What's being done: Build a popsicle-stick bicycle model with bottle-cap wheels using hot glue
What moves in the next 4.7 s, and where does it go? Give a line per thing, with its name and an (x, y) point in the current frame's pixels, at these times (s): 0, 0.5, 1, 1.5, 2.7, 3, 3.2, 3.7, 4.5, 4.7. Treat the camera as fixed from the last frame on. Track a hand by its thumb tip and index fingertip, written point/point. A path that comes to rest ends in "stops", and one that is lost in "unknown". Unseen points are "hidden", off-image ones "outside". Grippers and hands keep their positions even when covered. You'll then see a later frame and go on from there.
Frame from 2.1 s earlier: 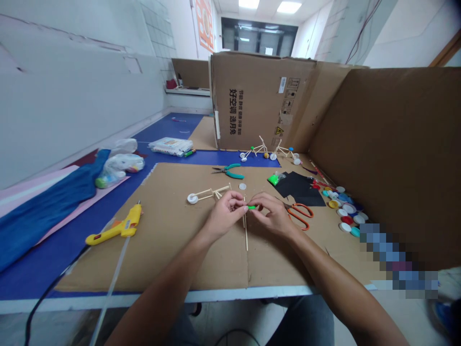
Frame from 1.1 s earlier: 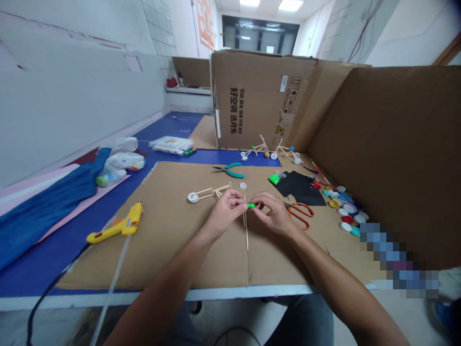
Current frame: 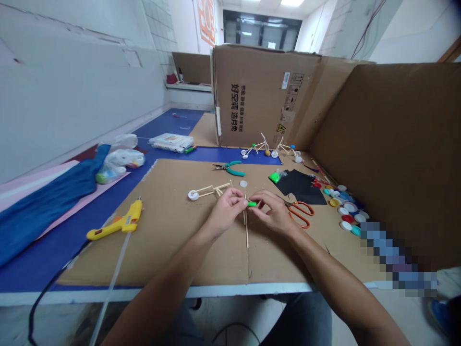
left hand: (249, 202)/(241, 198) (251, 204)/(242, 198) (249, 202)/(239, 194) (249, 202)/(241, 196) (249, 200)/(243, 198) (251, 203)/(243, 199) (250, 203)/(243, 198) (248, 202)/(246, 197) (248, 204)/(250, 201) (248, 204)/(250, 201)

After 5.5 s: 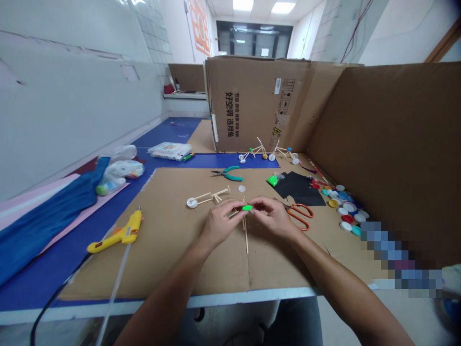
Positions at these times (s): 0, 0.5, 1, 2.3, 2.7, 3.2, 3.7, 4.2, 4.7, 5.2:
small green clay piece: (247, 208) (247, 208) (246, 209) (239, 202) (239, 202) (238, 202) (240, 205) (242, 204) (247, 209) (250, 210)
right hand: (251, 211)/(247, 207) (251, 211)/(247, 206) (252, 211)/(247, 207) (246, 224)/(241, 195) (245, 226)/(241, 195) (240, 234)/(242, 196) (241, 231)/(242, 196) (248, 218)/(244, 198) (252, 211)/(246, 209) (250, 213)/(245, 210)

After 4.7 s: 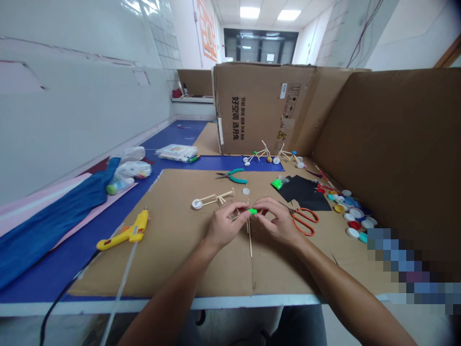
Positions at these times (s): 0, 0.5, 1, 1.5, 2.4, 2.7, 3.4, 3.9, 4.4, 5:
left hand: (249, 212)/(249, 208) (249, 210)/(251, 214) (250, 210)/(251, 216) (252, 211)/(252, 219) (250, 210)/(251, 215) (251, 212)/(250, 208) (250, 212)/(250, 207) (250, 213)/(249, 209) (245, 206)/(245, 208) (218, 195)/(220, 195)

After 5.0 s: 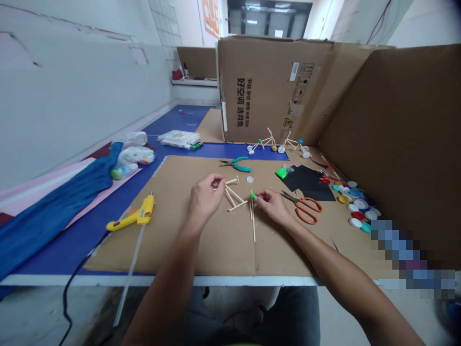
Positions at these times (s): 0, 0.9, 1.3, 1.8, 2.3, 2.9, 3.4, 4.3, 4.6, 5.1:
left hand: (223, 182)/(224, 182) (228, 214)/(230, 210) stops

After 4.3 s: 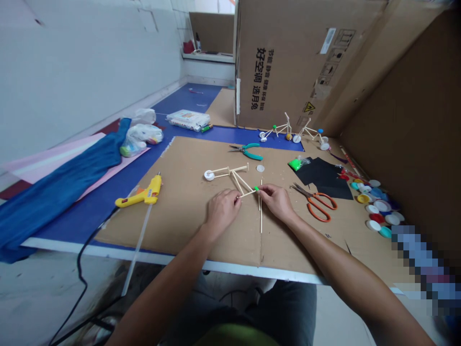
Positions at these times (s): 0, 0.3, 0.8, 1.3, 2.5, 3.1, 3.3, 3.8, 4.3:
long wooden stick: (261, 206) (261, 206) (261, 206) (261, 206) (261, 206) (263, 202) (268, 199) (275, 200) (271, 197)
short wooden stick: (259, 200) (259, 200) (259, 200) (259, 200) (259, 200) (259, 200) (256, 204) (264, 200) (277, 204)
left hand: (237, 199)/(239, 199) (237, 199)/(239, 199) (237, 200)/(239, 199) (237, 200)/(239, 199) (236, 203)/(237, 197) (236, 208)/(236, 202) (251, 219)/(253, 215) (268, 218)/(267, 215) (278, 208)/(278, 211)
right hand: (259, 191)/(256, 190) (258, 192)/(255, 190) (258, 191)/(255, 191) (257, 196)/(256, 190) (269, 187)/(270, 184) (266, 216)/(266, 205) (277, 213)/(272, 204) (289, 217)/(282, 210) (284, 224)/(282, 222)

